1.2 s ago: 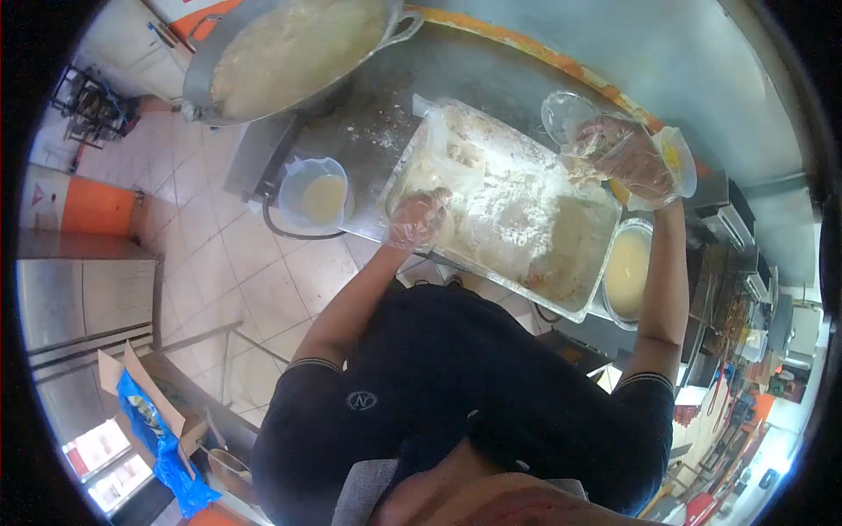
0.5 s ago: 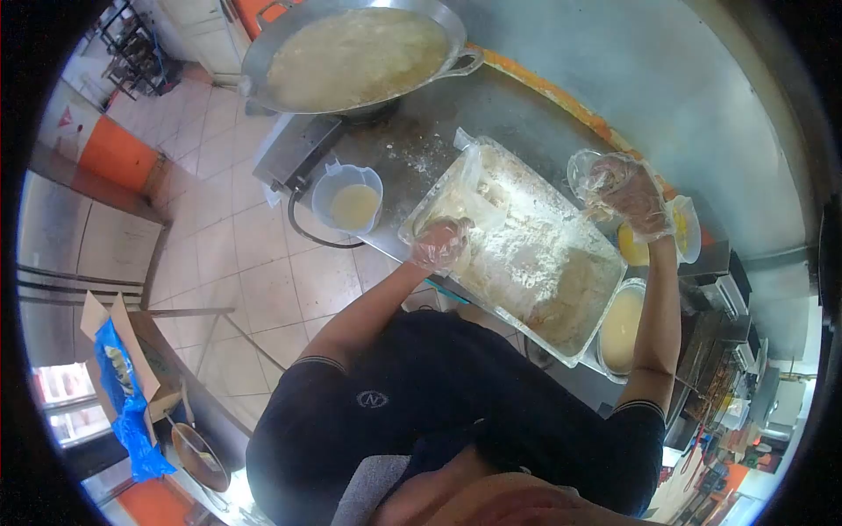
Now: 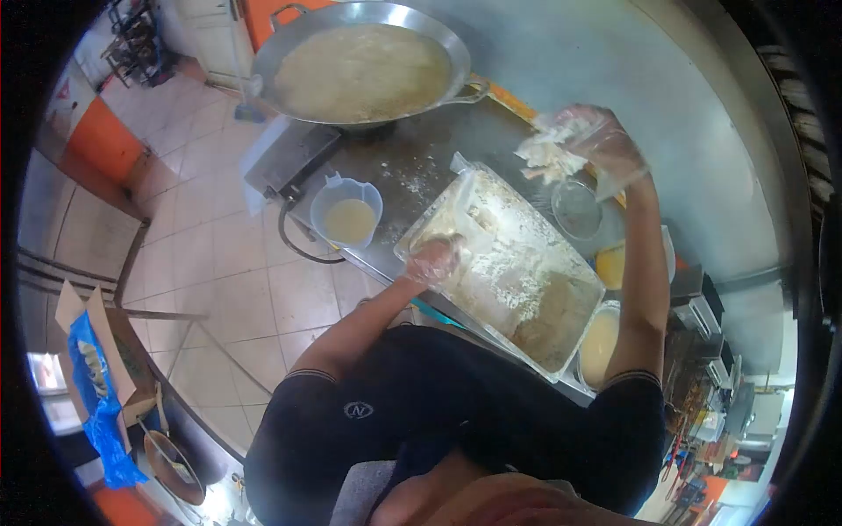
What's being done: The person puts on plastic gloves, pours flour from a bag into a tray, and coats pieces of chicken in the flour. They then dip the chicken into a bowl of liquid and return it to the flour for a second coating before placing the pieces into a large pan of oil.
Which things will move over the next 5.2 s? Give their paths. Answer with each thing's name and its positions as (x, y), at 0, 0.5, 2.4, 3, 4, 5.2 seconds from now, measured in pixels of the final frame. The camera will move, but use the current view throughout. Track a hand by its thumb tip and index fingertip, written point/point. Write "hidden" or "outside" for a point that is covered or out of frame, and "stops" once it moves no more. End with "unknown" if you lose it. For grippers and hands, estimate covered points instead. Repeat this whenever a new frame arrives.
left hand: (455, 254)/(459, 242) (454, 248)/(462, 231) (473, 266)/(479, 260) (514, 300)/(524, 285) (515, 276)/(514, 271) (511, 302)/(515, 294)
right hand: (565, 148)/(555, 126) (559, 158)/(552, 135) (583, 257)/(575, 252) (541, 314)/(548, 298) (527, 296)/(526, 290) (550, 312)/(555, 297)

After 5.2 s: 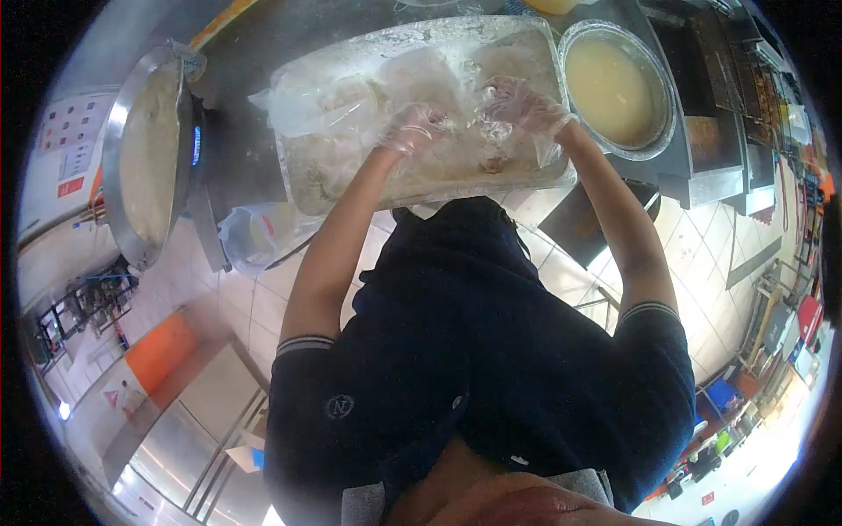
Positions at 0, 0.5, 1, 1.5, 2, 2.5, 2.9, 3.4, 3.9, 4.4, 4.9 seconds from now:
flour-coated chicken piece: (493, 160) (473, 151) (439, 113) (440, 89) (452, 131) (438, 127) (470, 124) (470, 124) (466, 128) (460, 116) (461, 105)
left hand: (445, 137)/(445, 121) (450, 151)/(452, 127) (442, 129)/(436, 117) (440, 101)/(437, 82) (421, 128)/(427, 110) (438, 127)/(438, 115) (434, 113)/(428, 96) (439, 105)/(437, 96) (446, 111)/(448, 98) (455, 112)/(445, 104) (447, 117)/(452, 101)
right hand: (488, 115)/(481, 90) (488, 171)/(479, 138) (491, 114)/(488, 98) (493, 99)/(483, 79) (484, 124)/(480, 111) (458, 128)/(455, 118) (486, 77)/(483, 68) (466, 71)/(467, 63) (487, 118)/(487, 113) (474, 108)/(470, 90) (466, 108)/(470, 91)

